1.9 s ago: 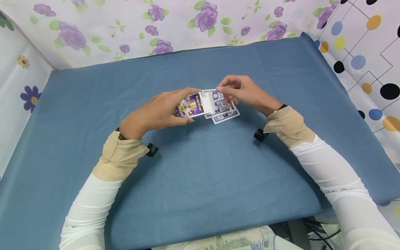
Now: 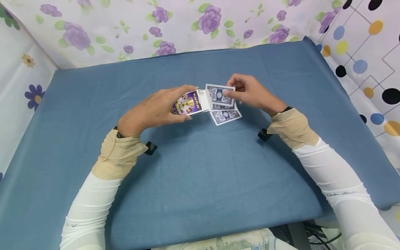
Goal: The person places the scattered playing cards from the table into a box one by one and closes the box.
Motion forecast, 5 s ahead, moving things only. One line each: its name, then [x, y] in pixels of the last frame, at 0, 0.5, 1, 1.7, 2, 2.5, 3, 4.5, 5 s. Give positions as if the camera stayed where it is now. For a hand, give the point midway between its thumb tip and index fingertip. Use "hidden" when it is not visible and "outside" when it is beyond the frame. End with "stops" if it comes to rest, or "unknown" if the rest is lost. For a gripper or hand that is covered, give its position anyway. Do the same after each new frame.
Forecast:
blue-backed playing card: [220, 95] [223, 79] [219, 84] [216, 94] [216, 95] [214, 97] [211, 101] [208, 102] [208, 104]
right hand: [224, 94] [227, 76] [223, 80] [219, 88] [218, 90] [216, 92] [213, 94] [211, 93] [208, 97]

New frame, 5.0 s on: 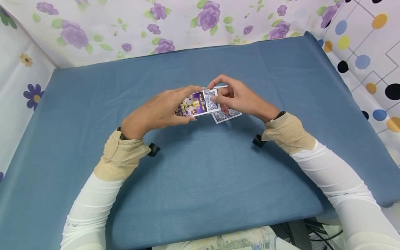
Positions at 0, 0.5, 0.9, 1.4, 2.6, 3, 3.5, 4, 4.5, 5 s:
blue-backed playing card: [219, 94] [219, 94] [219, 94] [219, 94] [219, 94] [219, 94] [219, 94] [222, 94] [226, 86] [227, 72]
right hand: [207, 95] [205, 99] [204, 100] [204, 102] [208, 98] [223, 89] [225, 93] [229, 94] [233, 88] [233, 72]

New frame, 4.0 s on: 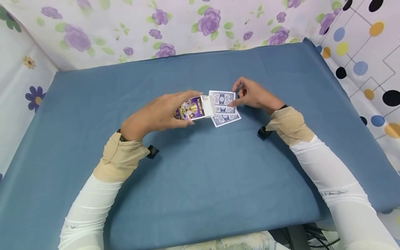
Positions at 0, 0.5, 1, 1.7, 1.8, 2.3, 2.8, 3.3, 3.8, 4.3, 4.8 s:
blue-backed playing card: [222, 99] [226, 90] [227, 77] [219, 95] [218, 97] [218, 100] [216, 103] [211, 106] [211, 106] [211, 109] [212, 110]
right hand: [229, 98] [233, 92] [233, 77] [225, 89] [224, 91] [223, 94] [220, 97] [213, 101] [212, 100] [211, 103] [209, 106]

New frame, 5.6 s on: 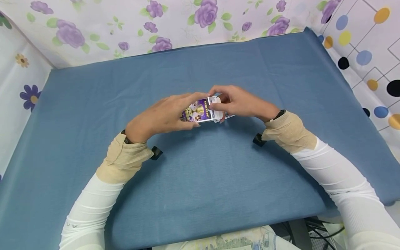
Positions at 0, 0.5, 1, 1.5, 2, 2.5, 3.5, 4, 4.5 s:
purple playing card box: [196, 111] [197, 113] [196, 111] [193, 108] [191, 107] stops
blue-backed playing card: [223, 105] [223, 105] [223, 105] [223, 105] [223, 105] [223, 105] [222, 104] [221, 92] [223, 78]
right hand: [205, 105] [204, 108] [205, 104] [214, 90] [223, 94] [226, 102] [226, 100] [226, 85] [230, 74]

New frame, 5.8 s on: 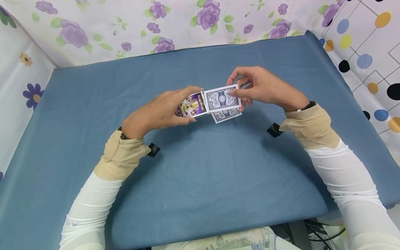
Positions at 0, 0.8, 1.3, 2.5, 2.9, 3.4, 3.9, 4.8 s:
purple playing card box: [191, 106] [193, 106] [195, 108] [196, 111] [196, 110] [196, 110] [197, 111] [200, 113]
blue-backed playing card: [223, 99] [221, 100] [219, 102] [215, 107] [213, 107] [213, 107] [214, 108] [215, 110]
left hand: [196, 106] [199, 107] [200, 109] [202, 111] [202, 111] [202, 111] [203, 112] [206, 114]
right hand: [226, 92] [224, 94] [221, 96] [216, 101] [214, 99] [214, 101] [214, 103] [212, 107]

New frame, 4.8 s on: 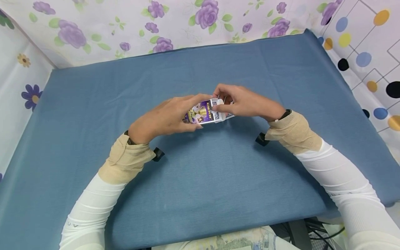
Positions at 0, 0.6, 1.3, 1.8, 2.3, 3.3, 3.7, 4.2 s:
left hand: [205, 114] [206, 115] [204, 115] [204, 115] [203, 113] [198, 109] stops
right hand: [211, 107] [209, 109] [208, 109] [208, 110] [210, 106] [226, 105] [228, 109] [230, 105]

